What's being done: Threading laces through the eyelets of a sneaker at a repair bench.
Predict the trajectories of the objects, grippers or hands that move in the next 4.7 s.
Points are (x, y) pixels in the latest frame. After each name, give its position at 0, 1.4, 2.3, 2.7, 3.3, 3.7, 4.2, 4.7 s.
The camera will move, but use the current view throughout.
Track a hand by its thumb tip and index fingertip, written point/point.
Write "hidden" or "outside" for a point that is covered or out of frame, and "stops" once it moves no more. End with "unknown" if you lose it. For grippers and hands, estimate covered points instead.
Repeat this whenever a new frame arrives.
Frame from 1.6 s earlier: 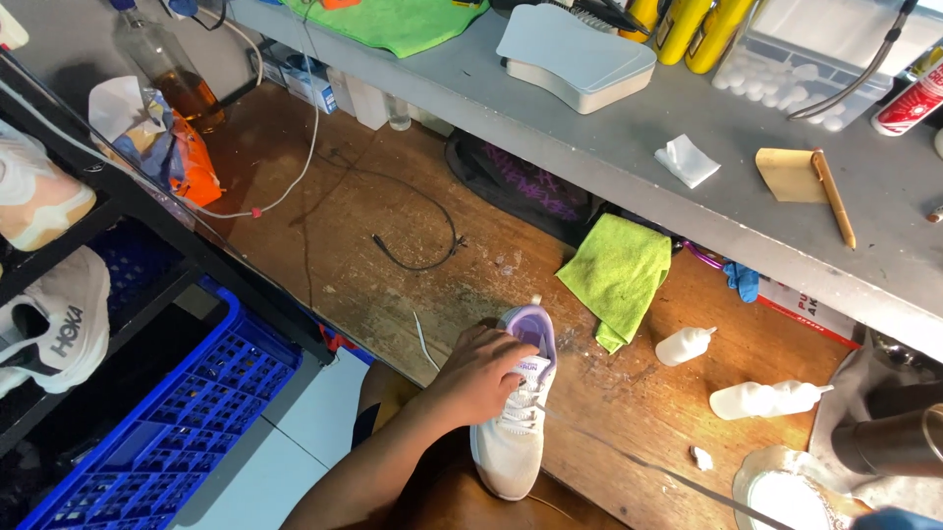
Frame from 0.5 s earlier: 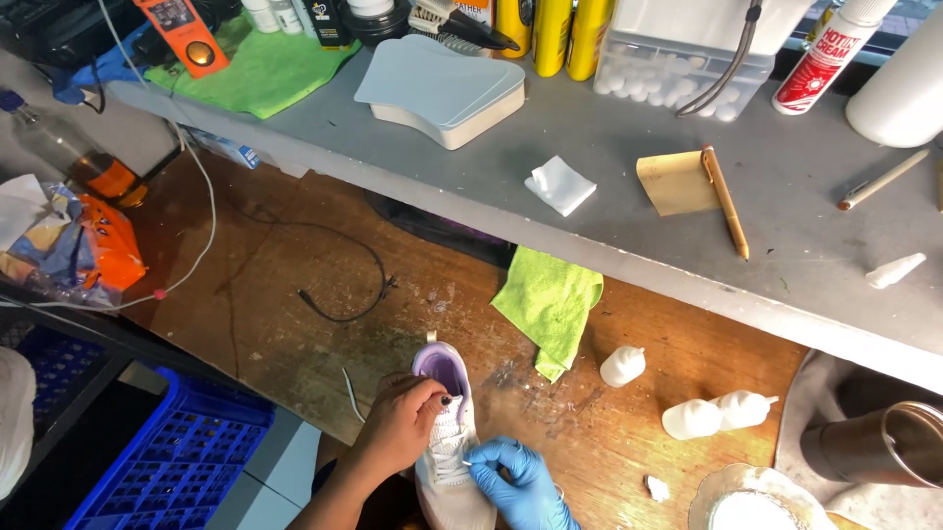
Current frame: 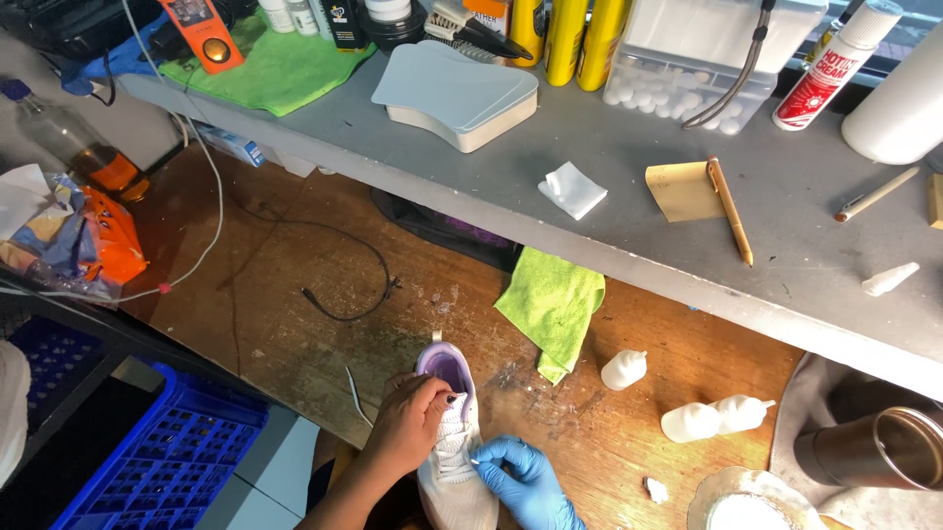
white shoelace: (455, 456) (449, 457) (447, 453) (447, 452) (439, 450) stops
left hand: (449, 399)/(448, 401) (438, 449)/(435, 434) (420, 439)/(434, 433) (427, 436)/(433, 432) (427, 435)/(431, 431) (414, 429)/(423, 431) (425, 435)/(429, 427) (427, 427)/(430, 422)
right hand: (478, 464)/(477, 464) (471, 459)/(467, 459) (475, 457)/(478, 453) (473, 446)/(475, 442) (464, 433)/(460, 430) (455, 435)/(454, 435) stops

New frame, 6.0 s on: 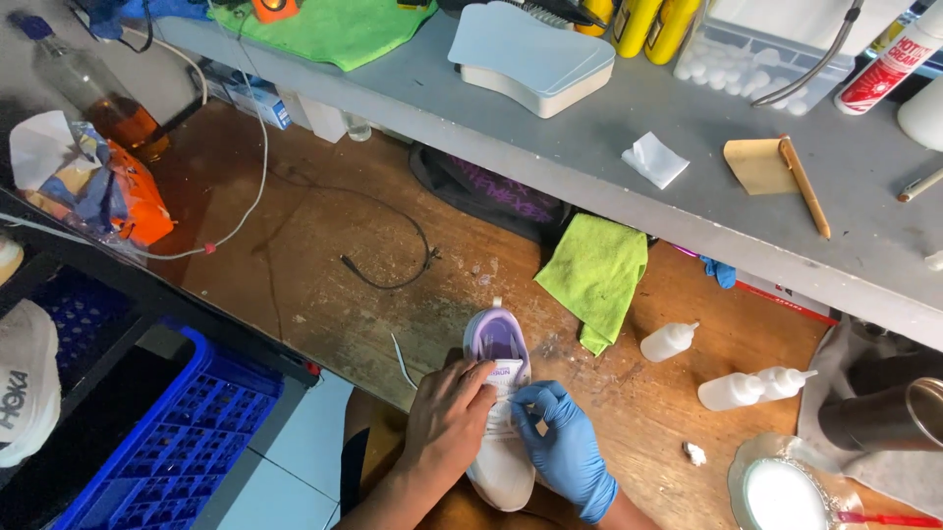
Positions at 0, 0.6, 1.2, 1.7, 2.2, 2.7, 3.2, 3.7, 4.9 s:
white shoelace: (502, 412) (494, 409) (443, 395) (446, 398) (504, 412) (501, 410) (496, 416) (496, 415) (501, 408)
left hand: (482, 399)/(490, 388) (468, 395)/(471, 396) (189, 397)/(146, 387) (232, 370)/(227, 355) (483, 400)/(493, 396) (490, 407)/(484, 403) (496, 388)/(515, 359) (510, 371)/(510, 362) (492, 399)/(488, 390)
right hand: (517, 410)/(513, 399) (516, 408)/(508, 363) (564, 400)/(509, 361) (549, 387)/(510, 363) (532, 388)/(511, 359) (522, 395)/(504, 362) (514, 413)/(517, 406) (521, 417)/(528, 416) (503, 409)/(506, 403)

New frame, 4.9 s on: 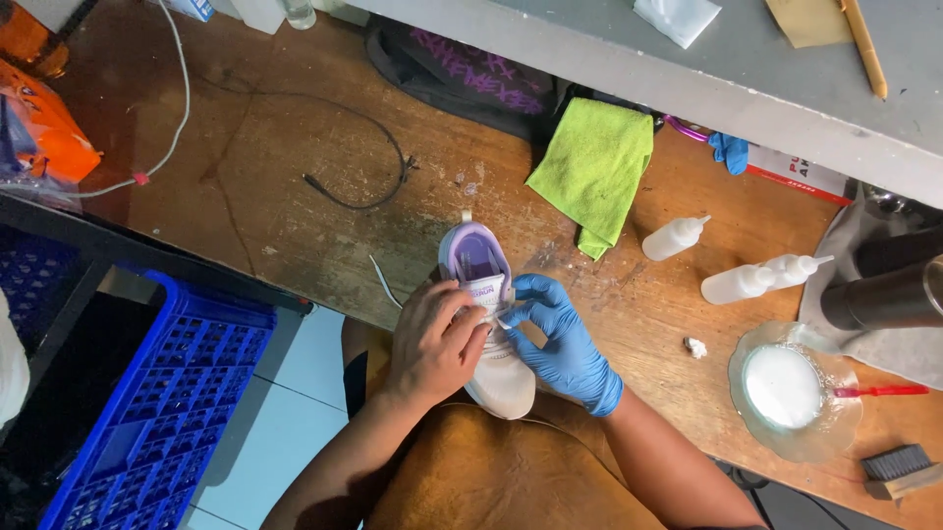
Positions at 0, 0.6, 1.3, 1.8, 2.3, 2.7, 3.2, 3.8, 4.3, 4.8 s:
white sneaker with purple lining: (489, 319) (490, 321) (482, 321) (481, 312) (480, 324) (481, 315) (498, 311) (514, 310) stops
white shoelace: (498, 327) (495, 329) (480, 322) (480, 318) (475, 325) (481, 326) (428, 315) (480, 345) (492, 337) (490, 336)
left hand: (488, 320)/(483, 311) (478, 322)/(474, 319) (451, 314)/(454, 309) (449, 317)/(464, 313) (458, 321)/(467, 300) (447, 322)/(461, 305) (280, 295)/(288, 280) (428, 457)/(429, 458) (479, 370)/(467, 353) (487, 354)/(494, 339)
right hand: (500, 328)/(502, 321) (501, 325)/(506, 321) (524, 317)/(522, 303) unknown

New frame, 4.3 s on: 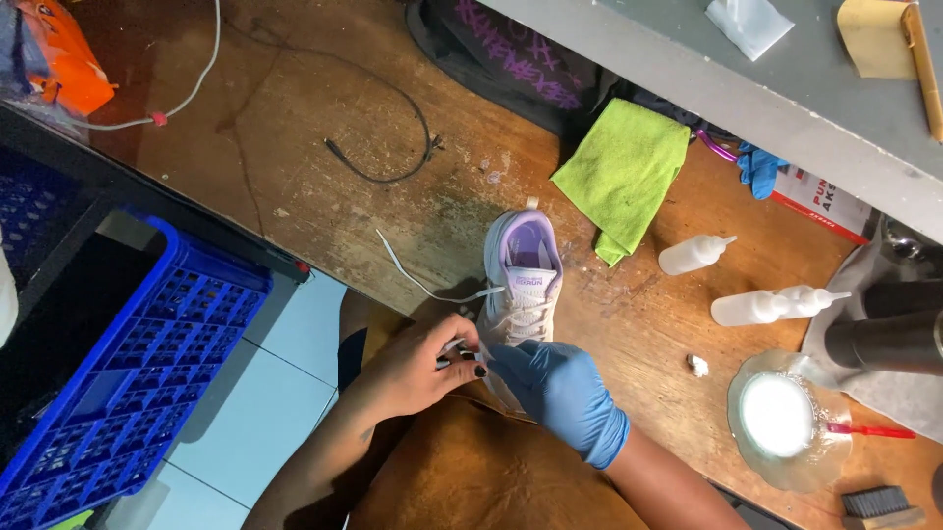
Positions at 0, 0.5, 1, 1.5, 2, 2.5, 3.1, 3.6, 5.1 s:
white shoelace: (497, 334) (495, 332) (497, 306) (499, 308) (509, 322) (509, 321) (538, 297) (542, 302) (563, 353)
left hand: (479, 366)/(469, 347) (489, 351)/(498, 336) (489, 306)/(485, 307) (489, 300)/(491, 300) (492, 302)/(520, 289) (496, 301)/(505, 296) (519, 319)/(504, 316) (512, 312)/(500, 316) (513, 443)/(518, 432)
right hand: (497, 366)/(491, 356) (517, 352)/(498, 345) (528, 304)/(522, 285) (520, 306)/(532, 253) (531, 303)/(530, 264) (511, 293)/(521, 250) (654, 254)/(645, 251) (600, 261)/(592, 270) (674, 304)/(658, 295)

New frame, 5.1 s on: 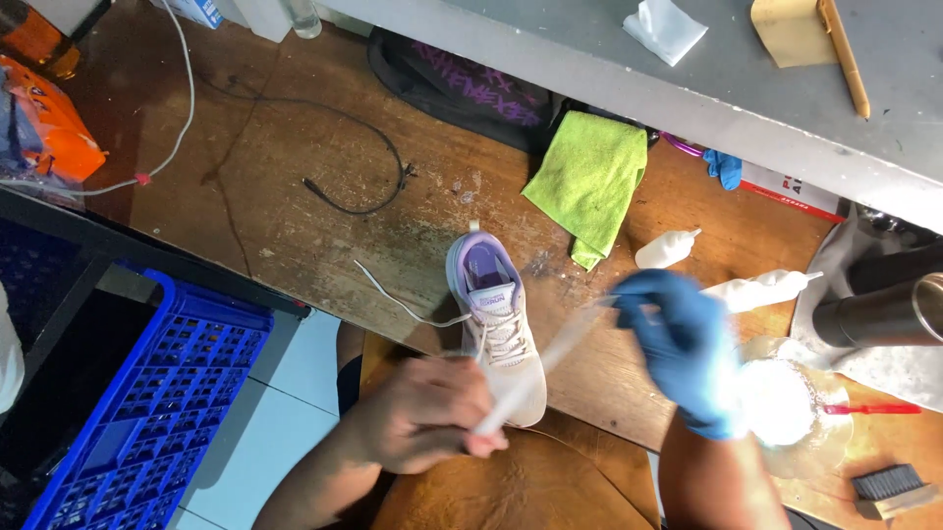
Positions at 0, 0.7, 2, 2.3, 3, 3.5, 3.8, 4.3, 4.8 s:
white shoelace: (530, 358) (500, 330) (512, 332) (513, 332) (519, 313) (546, 304) (506, 333) (524, 328) (518, 325)
left hand: (478, 448)/(487, 437) (495, 318)/(503, 314) (513, 306)/(512, 309) (512, 305)/(512, 313) (480, 295)/(495, 272) (474, 296)/(489, 281) (489, 304)/(502, 291) (514, 310)/(517, 308) (485, 297)/(502, 284)
right hand: (638, 299)/(623, 292) (512, 308)/(515, 292) (523, 310)/(521, 299) (526, 315)/(520, 303) (611, 272)/(611, 282) (884, 300)/(864, 311) (632, 305)/(623, 307) (527, 306)/(525, 302) (543, 300)/(539, 300)

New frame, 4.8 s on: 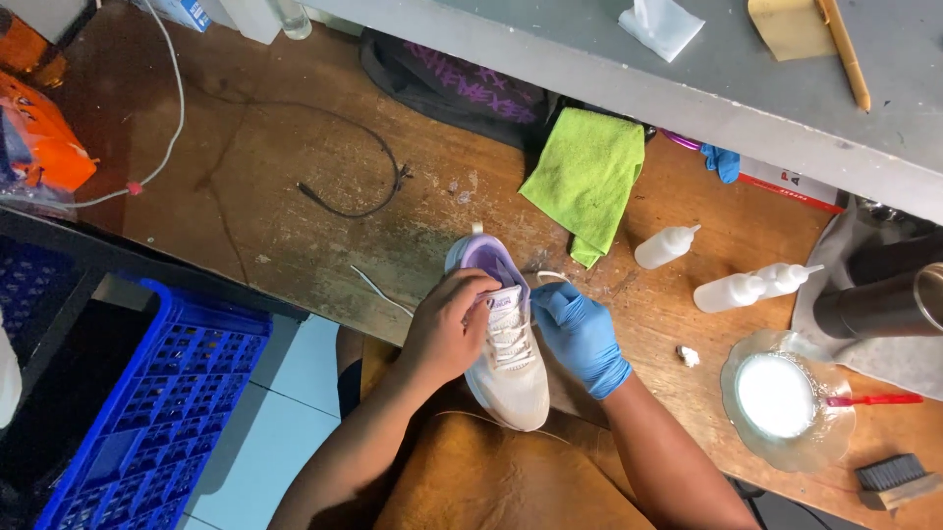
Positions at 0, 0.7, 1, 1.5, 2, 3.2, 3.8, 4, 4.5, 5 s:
white sneaker with purple lining: (498, 333) (492, 330) (488, 333) (484, 342) (484, 342) (487, 352) (485, 355) (488, 355) (491, 347) (494, 340)
white shoelace: (516, 327) (512, 327) (512, 333) (507, 321) (502, 371) (499, 368) (492, 366) (488, 372) (493, 353) (498, 339)
left hand: (482, 300)/(498, 287) (504, 287)/(501, 284) (457, 311)/(454, 282) (430, 322)/(437, 306) (487, 423)/(500, 406) (500, 366)/(517, 326) (505, 382)/(512, 374) (515, 399)/(524, 368) (478, 365)/(472, 359) (431, 323)/(419, 292)
right hand: (540, 300)/(537, 300) (544, 294)/(539, 302) (577, 340)/(555, 330) (642, 315)/(631, 308) (569, 412)/(538, 394) (534, 376)/(529, 372) (523, 376)/(520, 382) (524, 371)/(516, 376) (545, 345)/(537, 337) (533, 339)/(523, 311)

